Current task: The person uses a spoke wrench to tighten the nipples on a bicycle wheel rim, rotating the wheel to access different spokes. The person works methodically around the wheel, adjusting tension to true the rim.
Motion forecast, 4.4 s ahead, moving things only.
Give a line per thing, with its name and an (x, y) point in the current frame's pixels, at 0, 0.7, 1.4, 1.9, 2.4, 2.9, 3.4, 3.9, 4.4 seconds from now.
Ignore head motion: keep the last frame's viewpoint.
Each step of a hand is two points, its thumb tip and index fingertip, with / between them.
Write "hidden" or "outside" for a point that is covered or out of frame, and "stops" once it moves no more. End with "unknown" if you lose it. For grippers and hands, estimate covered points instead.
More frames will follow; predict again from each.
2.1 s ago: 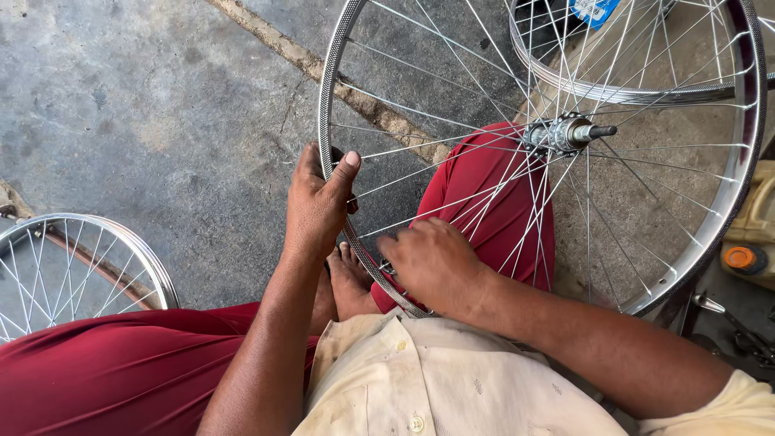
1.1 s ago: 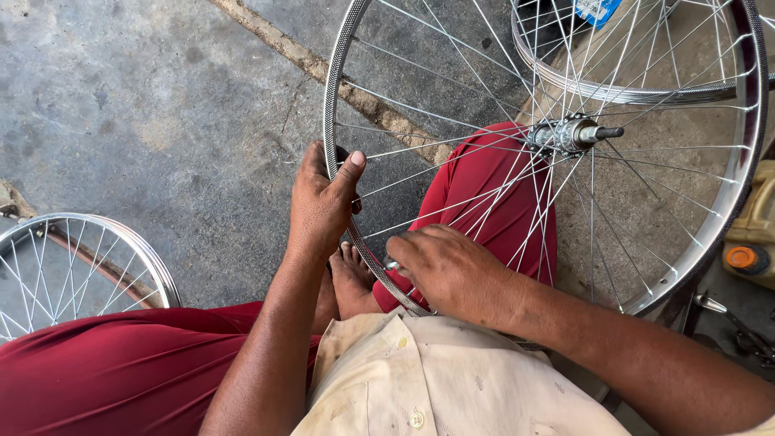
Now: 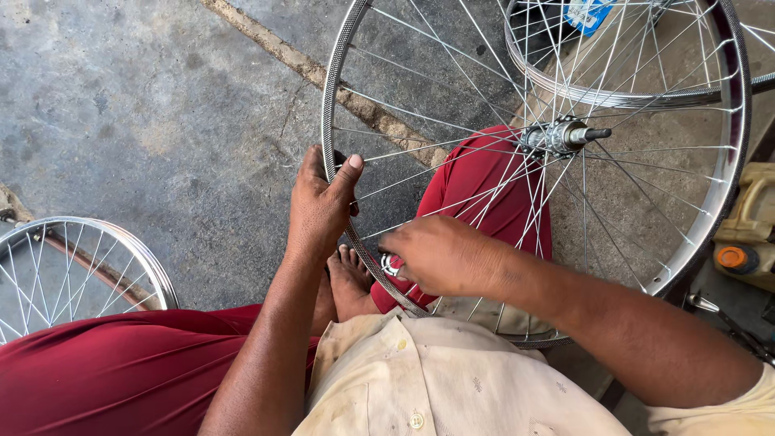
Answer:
chrome spoked bicycle wheel: (547, 138) (509, 153) (459, 161) (453, 161) (457, 161) (458, 158) (454, 158) (455, 166) (462, 164)
round metal spoke wrench: (392, 264) (383, 286) (328, 280) (333, 279) (342, 276) (345, 274) (344, 269) (325, 271) (341, 279)
left hand: (361, 157)/(345, 162) (328, 170)/(316, 174) (296, 169)/(281, 172) (295, 167)/(281, 168) (301, 166)/(286, 168) (305, 164)/(290, 165) (304, 163)/(288, 164) (305, 172)/(289, 171) (307, 170)/(289, 169)
right hand: (398, 271)/(384, 242) (400, 287)/(390, 271) (338, 294)/(335, 274) (342, 291)/(328, 257) (350, 273)/(338, 252) (355, 269)/(343, 251) (347, 267)/(339, 247) (330, 284)/(323, 272) (349, 269)/(339, 253)

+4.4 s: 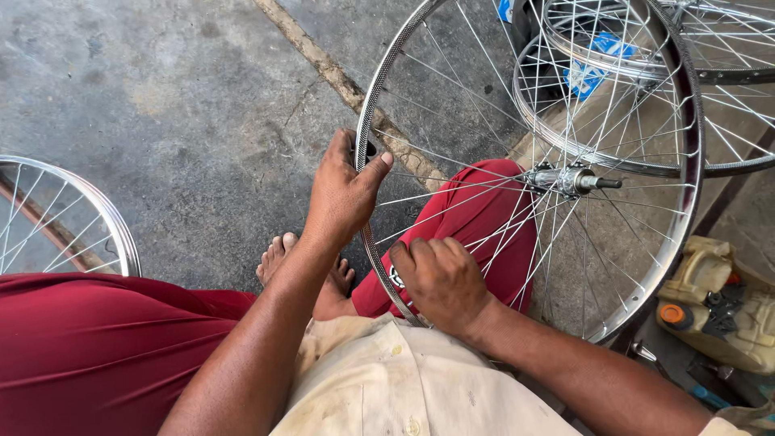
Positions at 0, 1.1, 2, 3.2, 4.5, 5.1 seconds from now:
chrome spoked bicycle wheel: (555, 180) (556, 187) (569, 190) (564, 183) (587, 175) (590, 178)
round metal spoke wrench: (397, 276) (400, 281) (412, 282) (415, 276) (412, 261) (434, 281)
left hand: (388, 157)/(363, 153) (391, 162)/(365, 156) (397, 168)/(372, 160) (396, 166)/(383, 176) (414, 149)/(395, 159) (411, 148)/(390, 152)
right hand: (406, 267)/(400, 249) (410, 278)/(401, 256) (424, 303)/(421, 287) (430, 282)/(420, 266) (418, 253)/(415, 242) (439, 295)/(437, 282)

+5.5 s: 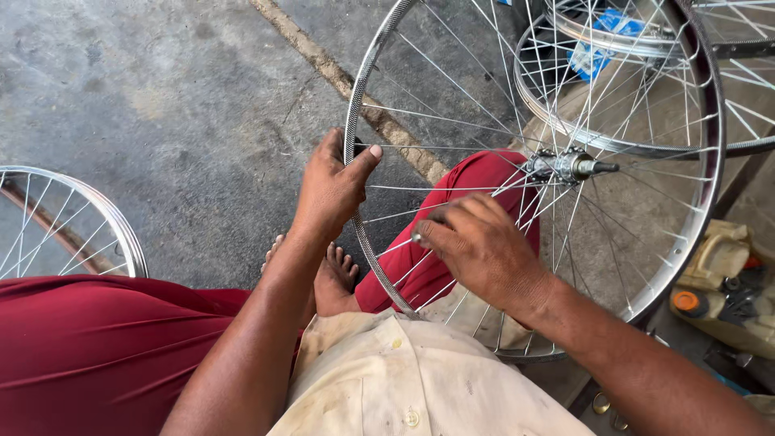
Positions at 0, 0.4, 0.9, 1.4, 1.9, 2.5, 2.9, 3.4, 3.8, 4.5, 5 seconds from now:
chrome spoked bicycle wheel: (552, 167) (534, 169) (523, 170) (525, 170) (530, 173) (555, 170) (566, 158) (577, 148) (583, 145) (589, 140) (594, 138)
round metal spoke wrench: (419, 239) (371, 252) (362, 252) (362, 252) (364, 262) (428, 244) (419, 247) (408, 252) (415, 248) stops
left hand: (378, 148)/(359, 154) (364, 147)/(342, 151) (358, 149)/(338, 152) (358, 151)/(337, 152) (359, 152)/(344, 159) (379, 147)/(358, 164) (392, 137)/(372, 152) (399, 128)/(377, 143) (403, 125)/(379, 141) (407, 122)/(384, 136) (413, 119)/(388, 134)
right hand: (428, 243)/(422, 225) (379, 261)/(374, 242) (371, 277)/(366, 249) (369, 276)/(372, 252) (379, 284)/(371, 254) (430, 271)/(423, 255) (423, 255)/(417, 237) (416, 246)/(410, 231) (419, 263)/(416, 232) (420, 255)/(414, 223) (424, 256)/(424, 233)

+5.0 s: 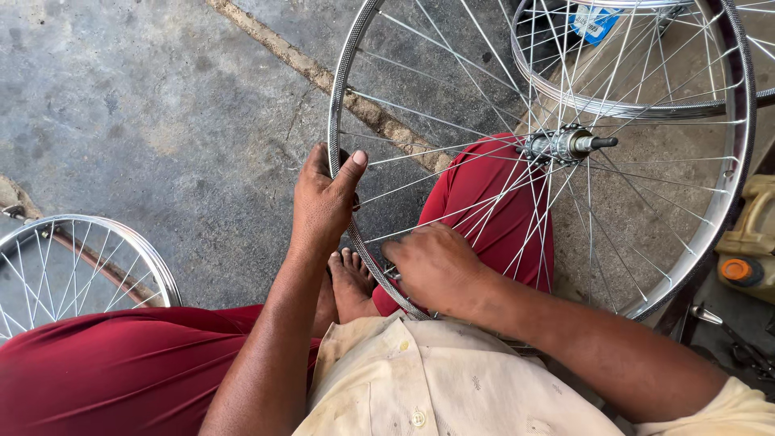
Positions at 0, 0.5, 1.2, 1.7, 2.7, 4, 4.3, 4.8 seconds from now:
chrome spoked bicycle wheel: (551, 145) (551, 151) (548, 151) (543, 153) (497, 168) (523, 169) (518, 174) (512, 179)
round metal spoke wrench: (392, 274) (392, 275) (393, 270) (417, 228) (354, 271) (371, 279) (366, 282) (364, 281)
left hand: (365, 152)/(349, 167) (366, 156)/(350, 170) (366, 158)/(349, 169) (361, 172)/(348, 185) (332, 170)/(323, 181) (301, 160)/(336, 180) (302, 163)/(334, 183) (321, 170)/(333, 185)
right hand: (401, 279)/(397, 257) (400, 266)/(392, 251) (401, 282)/(395, 261) (429, 252)/(419, 234) (362, 293)/(359, 267) (381, 276)/(375, 261) (379, 288)/(369, 266) (381, 285)/(369, 263)

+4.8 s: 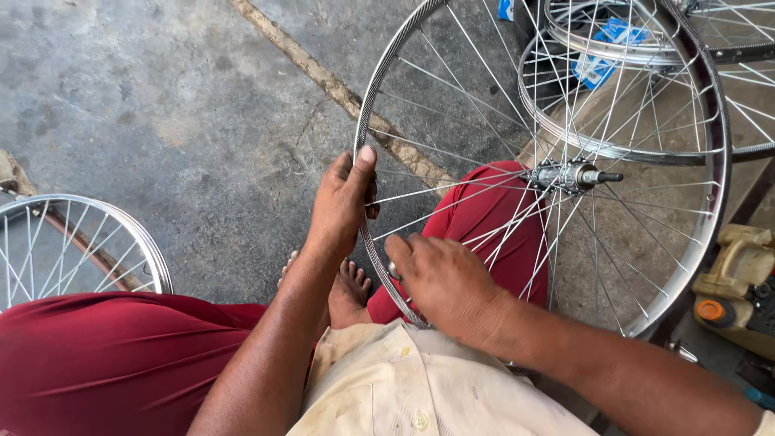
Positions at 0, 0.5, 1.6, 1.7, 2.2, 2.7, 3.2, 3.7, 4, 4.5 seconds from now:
chrome spoked bicycle wheel: (557, 177) (547, 178) (533, 183) (533, 184) (532, 183) (532, 184) (535, 193) (536, 188) (533, 185) (534, 191)
left hand: (367, 151)/(371, 170) (371, 155)/(369, 175) (367, 160)/(363, 177) (367, 160)/(363, 177) (372, 167)/(363, 175) (373, 170)/(362, 180) (375, 175)/(362, 185) stops
right hand: (412, 275)/(400, 251) (403, 275)/(399, 259) (383, 277)/(382, 266) (381, 284)/(381, 274) (397, 270)/(390, 255) (393, 283)/(392, 266) (399, 290)/(394, 265) (399, 294)/(392, 264) (381, 285)/(384, 277) (395, 296)/(392, 286)

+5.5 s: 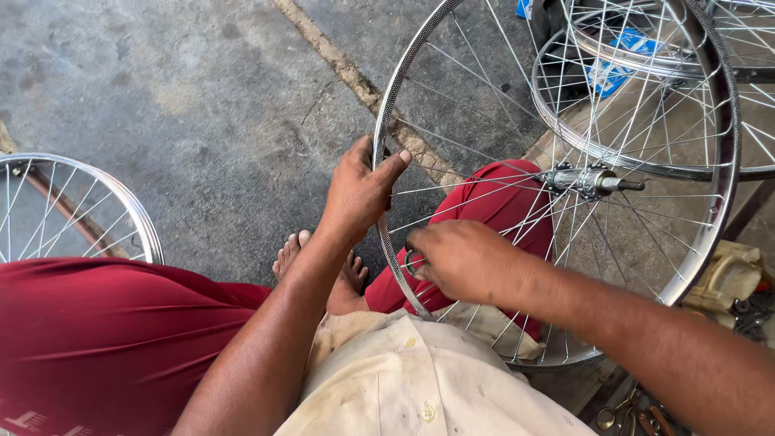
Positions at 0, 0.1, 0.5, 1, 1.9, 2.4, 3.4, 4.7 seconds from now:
chrome spoked bicycle wheel: (573, 180) (573, 180) (578, 183) (578, 184) (570, 184) (573, 187) (577, 188) (582, 194)
round metal spoke wrench: (414, 260) (411, 262) (422, 264) (417, 266) (413, 264) (417, 265) (423, 268) (415, 277)
left hand: (408, 152)/(394, 157) (409, 154)/(392, 160) (412, 160)/(396, 166) (411, 159)/(395, 164) (405, 159)/(388, 164) (408, 166)/(391, 171) (412, 163)/(398, 167) (409, 170)/(391, 177)
right hand: (417, 271)/(413, 240) (421, 271)/(418, 248) (430, 283)/(423, 254) (432, 288)/(431, 269) (423, 277)/(413, 251) (421, 284)/(414, 266) (421, 260)/(424, 252) (422, 290)/(418, 273)

